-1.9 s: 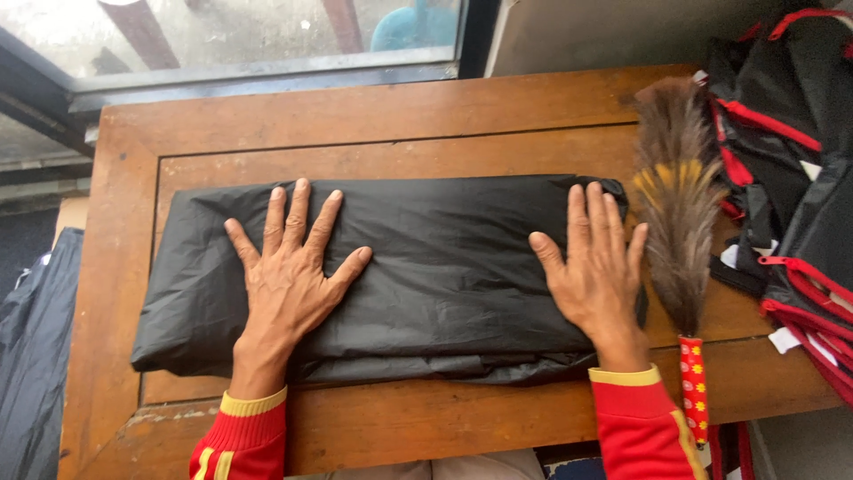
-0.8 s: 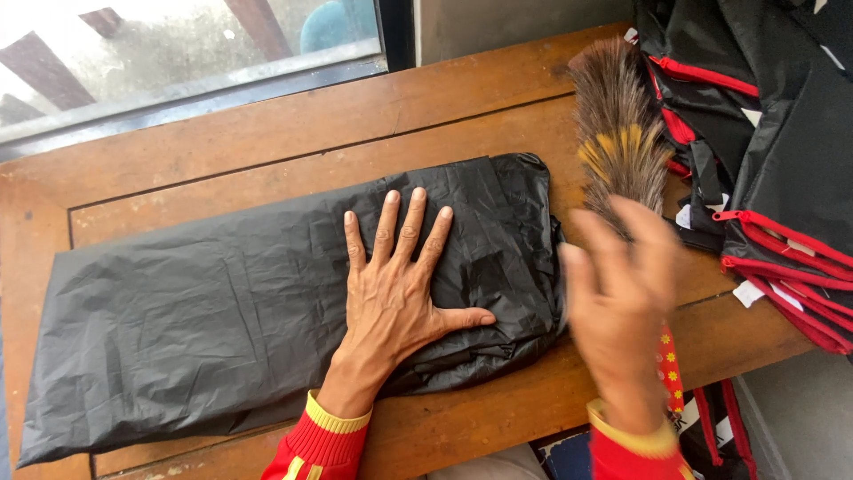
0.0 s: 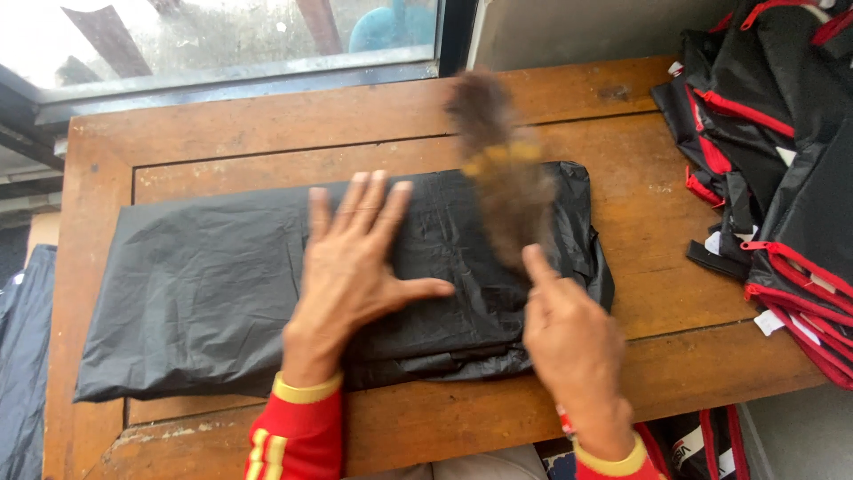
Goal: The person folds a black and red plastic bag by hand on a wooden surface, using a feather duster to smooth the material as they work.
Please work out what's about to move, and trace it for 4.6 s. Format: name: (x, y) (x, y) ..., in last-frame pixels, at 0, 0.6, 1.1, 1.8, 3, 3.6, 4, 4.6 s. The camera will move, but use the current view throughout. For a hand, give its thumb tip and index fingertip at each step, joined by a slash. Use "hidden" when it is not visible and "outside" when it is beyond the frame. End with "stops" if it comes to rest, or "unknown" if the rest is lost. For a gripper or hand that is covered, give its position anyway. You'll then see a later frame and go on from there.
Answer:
folded black plastic bag: (353, 283) (353, 283) (353, 283) (393, 290) (392, 297) (410, 292) stops
feather duster with red handle: (520, 233) (536, 241) (586, 222) (431, 249) (257, 333) (482, 267) (390, 305) (452, 290)
left hand: (456, 295)/(415, 189) (445, 291)/(393, 189) (351, 265)/(271, 188) (185, 252)/(158, 229) (107, 233)/(113, 215) (318, 244)/(252, 184) (356, 291)/(328, 217) (442, 346)/(411, 290)
right hand: (538, 295)/(530, 248) (532, 317)/(524, 267) (594, 302)/(585, 254) (427, 341)/(421, 288) (308, 433)/(288, 381) (486, 350)/(481, 301) (440, 397)/(429, 346) (503, 382)/(489, 332)

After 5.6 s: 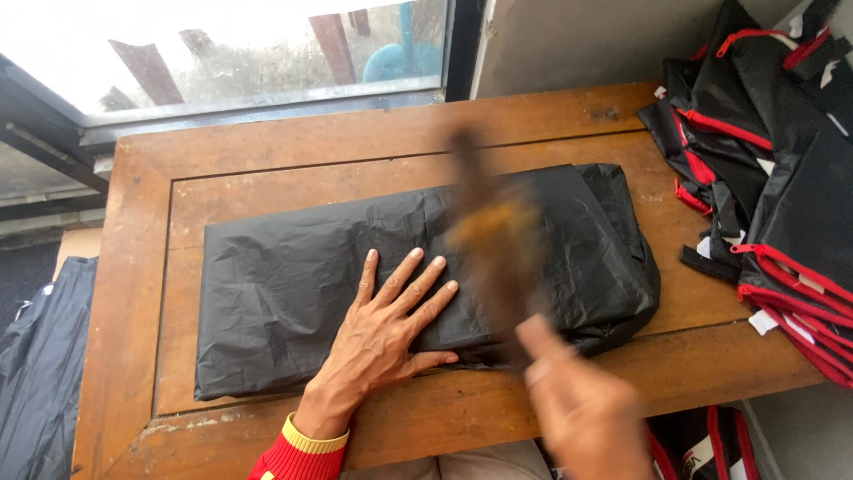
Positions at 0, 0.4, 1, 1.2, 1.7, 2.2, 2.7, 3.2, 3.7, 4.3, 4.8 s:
folded black plastic bag: (426, 277) (426, 277) (426, 277) (426, 277) (426, 277) (426, 277) (426, 277) (426, 277) (426, 277) (415, 291) (414, 292)
feather duster with red handle: (509, 280) (601, 264) (429, 284) (483, 261) (342, 296) (284, 309) (406, 285) (610, 278) (680, 262) (651, 260) (651, 260)
left hand: (455, 357)/(441, 298) (458, 359)/(456, 283) (396, 302)/(398, 281) (288, 269)/(283, 233) (219, 288)/(236, 250) (113, 359)/(134, 300) (133, 327)/(161, 279) (339, 272)/(304, 238) (401, 415)/(398, 334) (371, 388)/(380, 346) (365, 347)/(368, 311)
right hand: (548, 369)/(540, 323) (609, 333)/(614, 294) (504, 354)/(491, 312) (509, 333)/(509, 293) (419, 365)/(412, 319) (397, 359)/(388, 312) (447, 357)/(426, 331) (619, 347)/(596, 327) (678, 320)/(661, 278) (545, 310)/(505, 295) (564, 305)/(533, 289)

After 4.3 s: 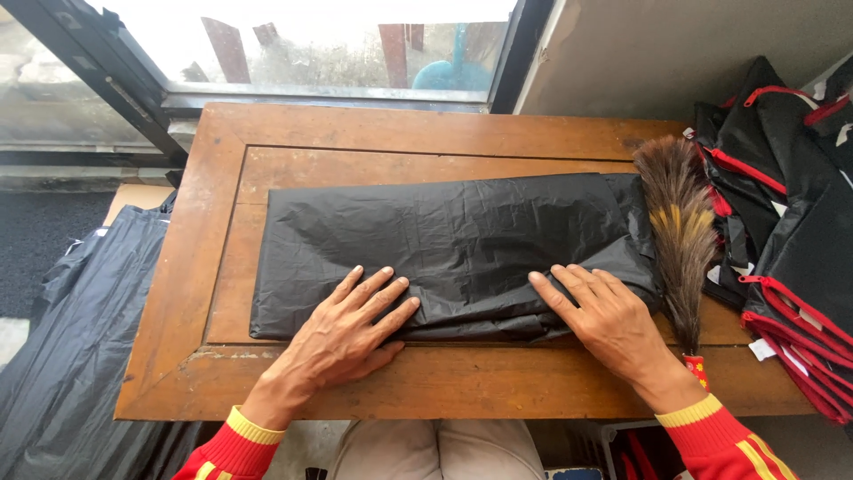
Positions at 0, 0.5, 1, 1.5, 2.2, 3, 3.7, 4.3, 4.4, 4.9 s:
folded black plastic bag: (456, 259) (456, 259) (455, 262) (419, 310) (444, 271) (447, 287) (445, 278) (448, 298) (445, 300) (447, 292)
left hand: (404, 340)/(420, 301) (404, 303)/(415, 268) (393, 298)/(397, 285) (303, 275)/(341, 258) (357, 287)/(366, 275) (325, 371)/(379, 296) (380, 362)/(401, 262) (280, 238)/(242, 230) (280, 241)/(244, 236) (407, 406)/(410, 273)
right hand: (565, 297)/(532, 277) (584, 292)/(558, 272) (578, 288)/(562, 279) (662, 306)/(628, 269) (624, 304)/(588, 266) (598, 358)/(534, 295) (532, 354)/(507, 270) (588, 262)/(606, 246) (587, 261)/(612, 253) (537, 409)/(522, 293)

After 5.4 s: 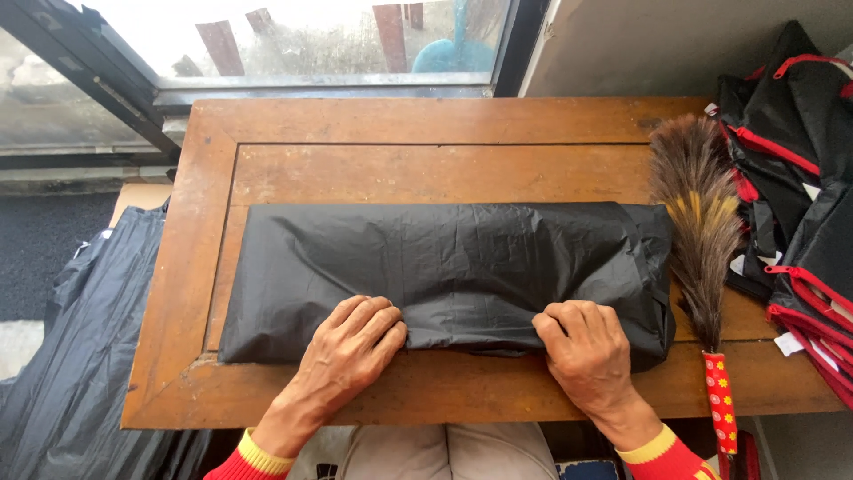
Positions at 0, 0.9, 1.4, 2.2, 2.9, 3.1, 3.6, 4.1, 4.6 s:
folded black plastic bag: (449, 280) (447, 282) (453, 285) (466, 292) (636, 90) (517, 207) (508, 298) (522, 276) (527, 271)
left hand: (393, 321)/(396, 332) (429, 369)/(417, 374) (435, 399)/(423, 389) (437, 242)/(442, 254) (477, 151)/(501, 11) (616, 183)/(615, 102) (424, 344)/(438, 295) (470, 260)/(474, 266) (479, 225)/(494, 220)
right hand: (565, 314)/(542, 324) (481, 402)/(495, 366) (495, 322)/(472, 314) (525, 272)/(502, 266) (625, 166)/(695, 71) (602, 214)/(656, 149) (537, 434)/(534, 393) (601, 313)/(583, 269) (596, 296)/(605, 277)

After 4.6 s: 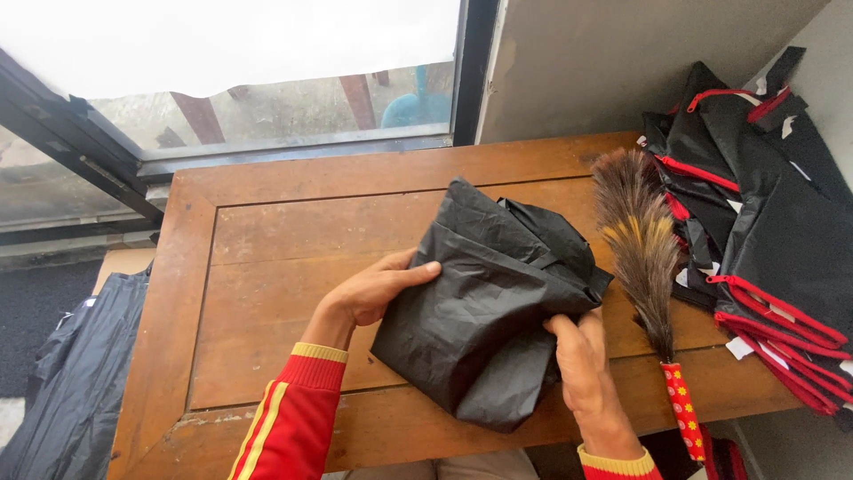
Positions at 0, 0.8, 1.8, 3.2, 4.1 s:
folded black plastic bag: (486, 304) (497, 329) (500, 326) (461, 309) (461, 321)
left hand: (436, 267)/(453, 260) (477, 267)/(449, 284) (508, 326)/(493, 264) (468, 328)/(437, 262) (470, 337)/(441, 270)
right hand: (550, 321)/(557, 303) (511, 283)/(516, 260) (490, 289)/(494, 252) (452, 282)/(486, 238) (464, 298)/(481, 248)

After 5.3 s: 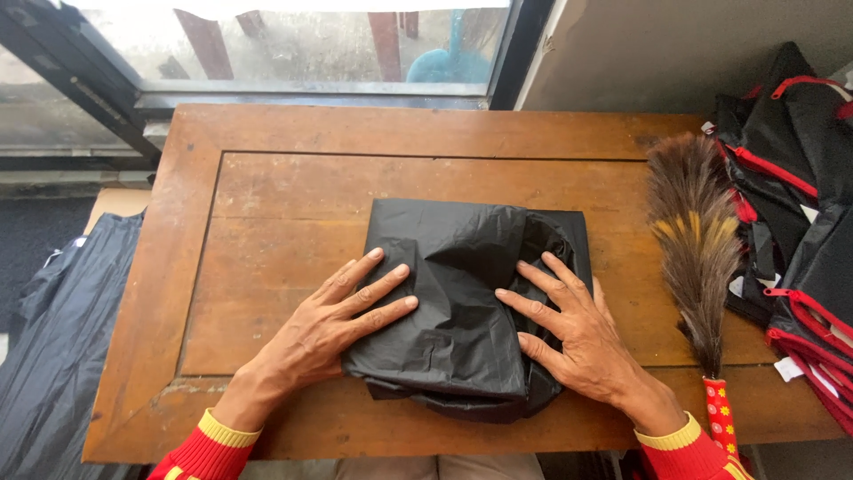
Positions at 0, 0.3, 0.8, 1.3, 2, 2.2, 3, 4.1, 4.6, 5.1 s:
folded black plastic bag: (473, 304) (466, 299) (483, 309) (507, 326) (487, 293) (486, 292) (485, 291) (480, 306) (516, 294) (516, 294)
feather duster with red handle: (701, 287) (701, 287) (701, 287) (701, 287) (701, 287) (701, 287) (701, 287) (701, 287) (701, 287) (755, 277)
left hand: (389, 350)/(413, 300) (393, 349)/(414, 297) (373, 379)/(432, 306) (416, 234)/(408, 230) (472, 230)/(449, 187) (457, 211)/(448, 196) (465, 210)/(446, 210) (447, 221)/(428, 204) (461, 202)/(450, 168) (719, 407)/(744, 367)
right hand: (518, 338)/(500, 296) (560, 330)/(533, 288) (537, 359)/(532, 322) (527, 260)/(525, 239) (490, 230)/(510, 215) (496, 225)/(513, 198) (496, 222)/(496, 211) (489, 290)/(515, 245) (512, 294)/(544, 239) (706, 406)/(737, 360)

